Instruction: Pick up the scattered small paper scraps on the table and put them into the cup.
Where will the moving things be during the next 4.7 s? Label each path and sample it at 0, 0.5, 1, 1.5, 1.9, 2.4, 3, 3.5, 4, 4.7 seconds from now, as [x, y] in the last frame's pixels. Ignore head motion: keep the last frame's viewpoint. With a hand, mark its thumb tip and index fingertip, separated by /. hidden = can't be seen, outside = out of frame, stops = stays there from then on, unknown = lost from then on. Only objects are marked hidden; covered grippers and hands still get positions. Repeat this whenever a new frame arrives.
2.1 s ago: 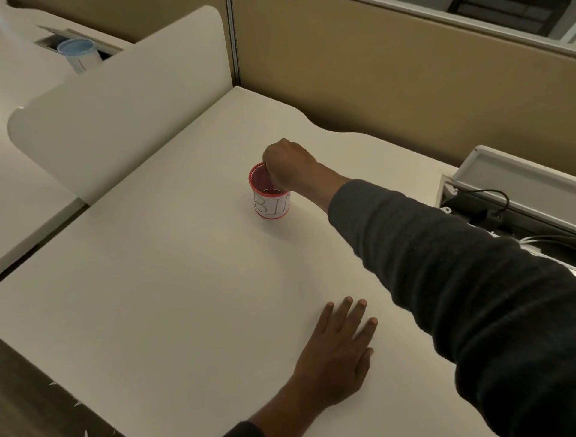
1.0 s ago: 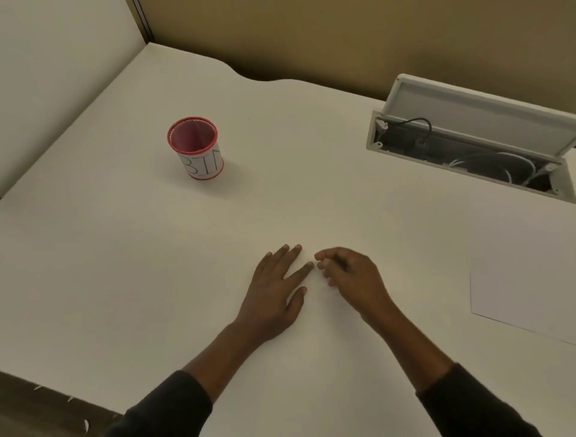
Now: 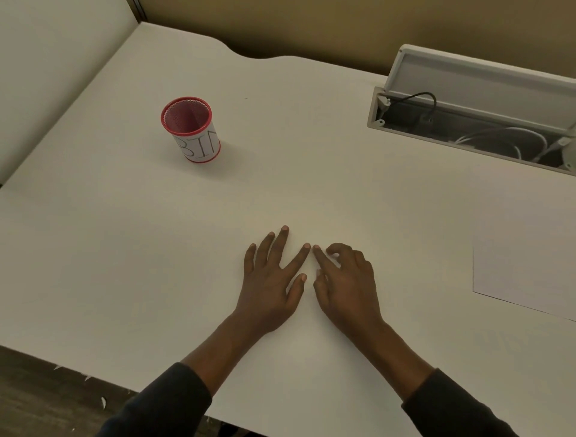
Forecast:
tiny white paper scrap: [311, 247] [311, 247] [299, 243] [311, 238] [267, 168] hidden hidden hidden hidden hidden
left hand: [300, 274]/[304, 243] [288, 258]/[294, 244] [286, 260]/[294, 247] [286, 258]/[295, 245] [295, 251]/[297, 247] [298, 252]/[299, 246] [295, 248]/[298, 245] [294, 250]/[298, 246] [293, 274]/[287, 244] [308, 251]/[307, 243]
right hand: [322, 273]/[322, 250] [317, 257]/[313, 254] [318, 247]/[310, 250] [318, 237]/[314, 239] [280, 174]/[273, 175] [180, 100]/[181, 98] [181, 113]/[180, 100] [204, 92]/[191, 97] [334, 259]/[323, 245] [340, 280]/[334, 260]

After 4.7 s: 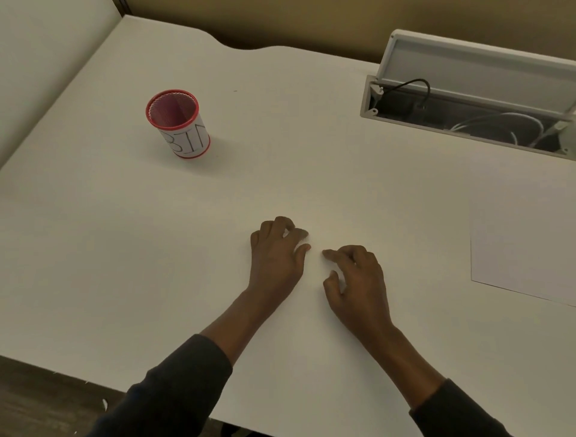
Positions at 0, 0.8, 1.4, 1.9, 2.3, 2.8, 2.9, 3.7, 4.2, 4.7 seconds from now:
tiny white paper scrap: [311, 241] [310, 239] [276, 185] hidden hidden hidden hidden hidden hidden hidden
left hand: [302, 246]/[302, 237] [297, 237]/[296, 241] [272, 184]/[278, 191] [158, 82]/[167, 85] [171, 101]/[168, 102] [173, 103]/[170, 95] [175, 102]/[172, 95] [186, 93]/[190, 94] [282, 234]/[287, 231] [283, 260]/[281, 238]
right hand: [336, 273]/[330, 253] [334, 272]/[324, 257] [316, 261]/[309, 247] [292, 254]/[294, 235] [289, 251]/[293, 235] [290, 254]/[293, 235] [291, 253]/[293, 235] [291, 252]/[293, 231] [329, 253]/[318, 241] [341, 267]/[334, 250]

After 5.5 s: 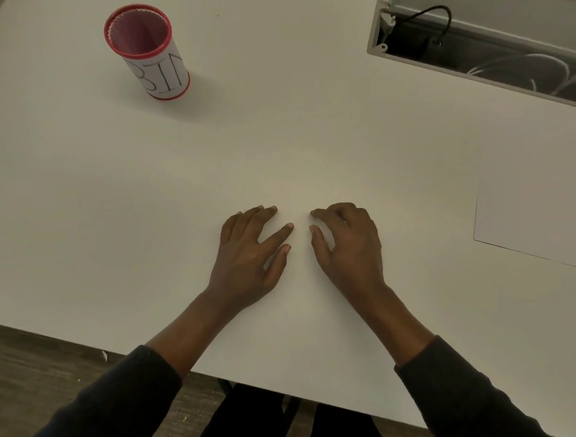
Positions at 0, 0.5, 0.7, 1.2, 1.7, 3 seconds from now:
tiny white paper scrap: [303, 217] [303, 217] [300, 216] [333, 153] [222, 5] hidden
left hand: [282, 244]/[285, 224] [281, 244]/[285, 224] [281, 243]/[285, 224] [294, 231]/[283, 187] [299, 222]/[280, 172] [299, 220]/[282, 176]
right hand: [318, 227]/[319, 212] [305, 206]/[309, 209] [304, 205]/[310, 206] [338, 149]/[334, 155] [226, 5]/[229, 20] [144, 31]/[149, 12]

